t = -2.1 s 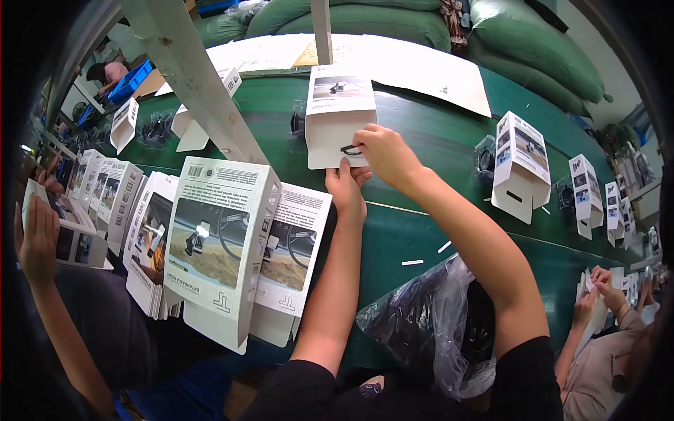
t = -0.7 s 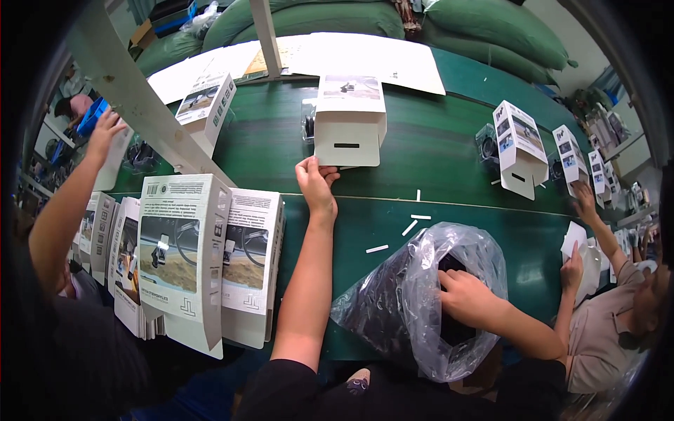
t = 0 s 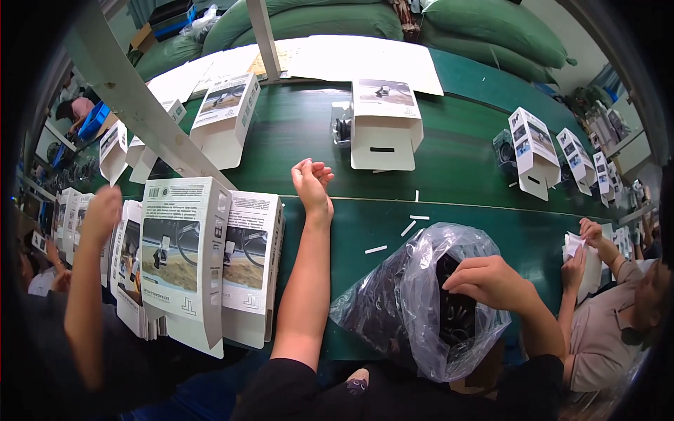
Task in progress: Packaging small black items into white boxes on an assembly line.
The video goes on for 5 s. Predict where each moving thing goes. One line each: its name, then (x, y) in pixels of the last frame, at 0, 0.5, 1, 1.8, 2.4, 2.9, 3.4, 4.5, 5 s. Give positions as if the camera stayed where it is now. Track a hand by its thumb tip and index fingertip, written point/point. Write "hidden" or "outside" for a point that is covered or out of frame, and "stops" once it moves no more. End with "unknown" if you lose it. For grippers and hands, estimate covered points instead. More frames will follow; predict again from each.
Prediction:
white product box: (225, 118) (225, 118) (225, 118) (288, 124) (311, 119) (314, 116) (330, 120) (425, 122) (425, 122)
white product box: (156, 142) (156, 142) (156, 142) (156, 142) (156, 142) (156, 142) (156, 142) (244, 126) (258, 119)
black plastic handle: (447, 286) (454, 280) (449, 266) (331, 168) (315, 148) (314, 147) (455, 160) stops
black plastic handle: hidden hidden hidden hidden hidden hidden hidden (288, 151) (303, 149)
left hand: (307, 162)/(309, 159) (302, 165)/(303, 162) (286, 166)/(291, 163) (308, 162)/(315, 157) (331, 163)/(339, 159) (326, 160)/(336, 158) (306, 157)/(311, 156) (289, 162)/(298, 156) (307, 159)/(316, 154)
right hand: (457, 292)/(451, 288) (461, 284)/(458, 282) (462, 273)/(461, 268) (350, 169)/(346, 160) (331, 146)/(330, 147) (339, 159)/(333, 157) (412, 305)/(406, 297) (301, 150)/(298, 149) (319, 155)/(318, 152)

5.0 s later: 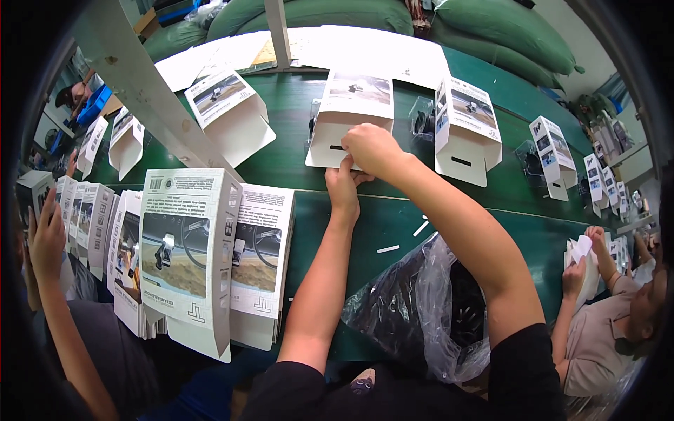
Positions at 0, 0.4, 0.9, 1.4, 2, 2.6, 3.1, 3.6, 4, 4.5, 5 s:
white product box: (353, 114) (351, 128) (431, 120) stops
white product box: (230, 116) (230, 116) (230, 116) (259, 118) (290, 116) (308, 113) (278, 121) (304, 109) (309, 115) (489, 145) (489, 145)
white product box: (126, 142) (126, 142) (126, 142) (126, 142) (126, 142) (126, 142) (126, 142) (126, 142) (126, 142) (126, 142) (196, 129)
black plastic handle: (339, 147) (452, 157) stops
black plastic handle: hidden hidden hidden (457, 254) (314, 143) (327, 146) (298, 149) (320, 143) (314, 150) (479, 172) (479, 172)
left hand: (345, 158)/(352, 153) (319, 160)/(329, 157) (269, 158)/(274, 154) (281, 160)/(280, 154) (321, 163)/(322, 156) (330, 161)/(331, 149) (288, 162)/(289, 151) (306, 157)/(314, 146) (296, 156)/(303, 148) (252, 161)/(257, 158) (259, 161)/(263, 154)
right hand: (358, 154)/(356, 151) (459, 262)/(455, 260) (430, 300)/(428, 294) (475, 264)/(474, 256) (335, 145)/(327, 141) (343, 146)/(341, 144) (412, 246)/(407, 246) (392, 299)/(388, 291) (385, 299)/(382, 294) (423, 291)/(417, 287) (401, 219)/(395, 214)

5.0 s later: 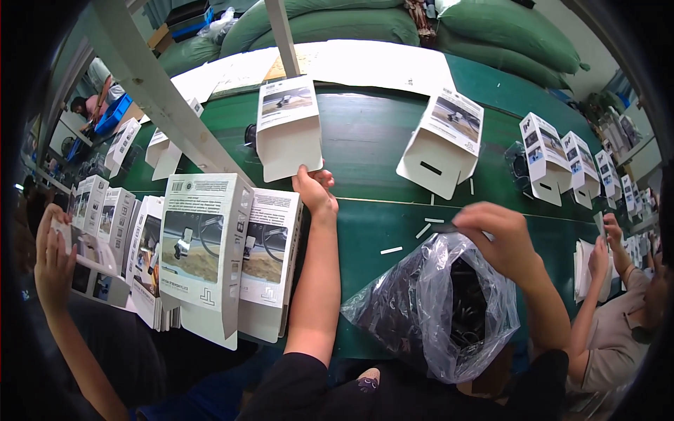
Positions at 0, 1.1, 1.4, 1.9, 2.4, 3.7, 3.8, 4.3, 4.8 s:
white product box: (289, 126) (327, 124) (339, 129) (448, 121) (488, 126) (494, 143) stops
white product box: (171, 145) (171, 145) (171, 145) (171, 145) (171, 145) (314, 120) (318, 124) (327, 130) (357, 128)
black plastic handle: (444, 227) (321, 156) (335, 156) (428, 149) (471, 155) (489, 175) stops
black plastic handle: hidden hidden hidden hidden hidden (489, 253) (478, 233) (333, 157) (350, 161)
left hand: (305, 166)/(307, 159) (336, 168)/(339, 160) (323, 170)/(319, 162) (386, 159)/(387, 150) (401, 162)/(398, 151) (314, 166)/(310, 163) (316, 167)/(312, 162) (334, 170)/(332, 163) (349, 172)/(350, 163)
right hand: (464, 227)/(460, 223) (342, 161)/(338, 158) (438, 233)/(433, 233) (483, 311)/(480, 306) (495, 314)/(494, 308) (520, 261)/(520, 257) (510, 243)/(510, 239) (351, 159)/(346, 158) (372, 171)/(369, 169)

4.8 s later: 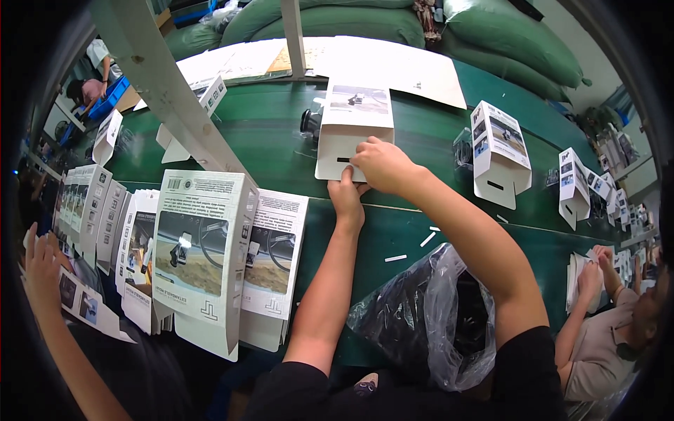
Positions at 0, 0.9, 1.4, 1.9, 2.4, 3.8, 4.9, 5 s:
white product box: (356, 126) (571, 163) stops
white product box: (192, 121) (192, 121) (192, 121) (192, 121) (192, 121) (395, 134) (456, 141) (453, 135)
black plastic handle: (344, 160) (484, 198) stops
black plastic handle: hidden hidden hidden hidden (545, 259) (542, 219) (463, 169) (461, 162)
left hand: (344, 170)/(346, 162) (305, 184)/(304, 181) (293, 225)/(294, 218) (338, 206)/(339, 200) (358, 181)/(356, 176) (378, 175)/(381, 168) (411, 173)/(413, 171) (411, 172)/(414, 172)
right hand: (368, 170)/(365, 168) (461, 353)/(459, 348) (507, 341)/(501, 333) (536, 272)/(530, 267) (532, 249)/(528, 245) (455, 179)/(451, 178) (503, 322)/(499, 314) (485, 320)/(482, 310)

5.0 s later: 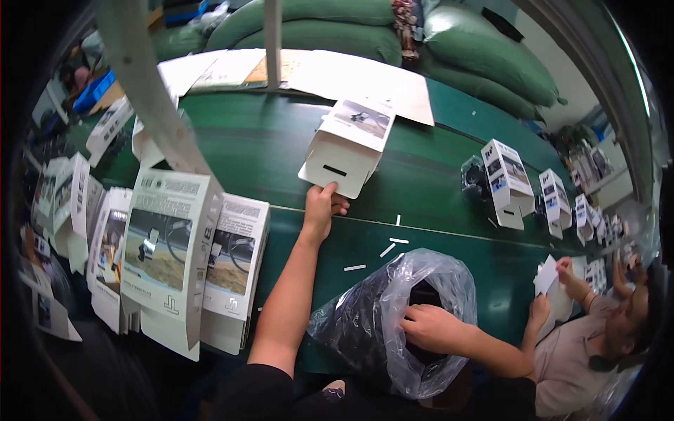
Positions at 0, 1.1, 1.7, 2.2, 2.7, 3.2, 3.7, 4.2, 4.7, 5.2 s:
white product box: (348, 146) (521, 183) stops
white product box: (151, 137) (151, 137) (151, 137) (151, 137) (151, 137) (202, 130) (221, 123) (249, 118) (339, 126) (359, 147)
black plastic handle: hidden hidden (351, 307) (352, 276) (268, 165) (220, 159) (233, 154) (253, 153) (322, 164) (348, 179)
left hand: (336, 184)/(341, 185) (291, 178)/(290, 186) (287, 177)/(286, 186) (259, 171)/(262, 171) (235, 173)/(232, 168) (245, 170)/(241, 163) (254, 168)/(253, 160) (265, 175)/(268, 165) (301, 188)/(304, 182) (285, 176)/(284, 174)
right hand: (409, 333)/(405, 323) (345, 324)/(338, 314) (370, 312)/(358, 304) (382, 288)/(374, 279) (295, 169)/(287, 164) (236, 160)/(232, 158) (245, 152)/(243, 151) (265, 153)/(263, 150) (346, 182)/(337, 175) (401, 332)/(398, 324)

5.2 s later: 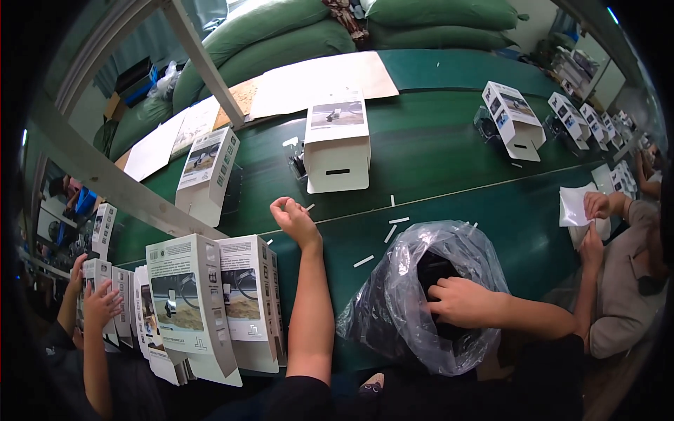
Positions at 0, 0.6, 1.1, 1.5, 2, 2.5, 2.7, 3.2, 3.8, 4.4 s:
white product box: (207, 176) (207, 176) (225, 194) (252, 184) (277, 172) (304, 168) (328, 151) stops
black plastic handle: hidden (449, 287) (424, 255) (302, 199) (295, 190) (327, 181) stops
black plastic handle: hidden hidden hidden hidden hidden hidden hidden hidden (471, 252) (462, 227)
left hand: (289, 203)/(288, 201) (255, 223)/(253, 220) (246, 225)/(251, 223) (254, 223)/(259, 219) (260, 220)/(264, 213) (264, 221)/(273, 219) (262, 217)/(269, 215) (279, 201)/(283, 198) (268, 209)/(272, 206) (262, 239)/(265, 236)
right hand: (438, 310)/(434, 304) (435, 310)/(429, 302) (386, 278)/(367, 274) (261, 217)/(260, 215) (260, 207)/(262, 208) (326, 255)/(329, 253) (416, 321)/(405, 311) (462, 314)/(451, 309) (481, 246)/(471, 239) (473, 229)/(463, 219)

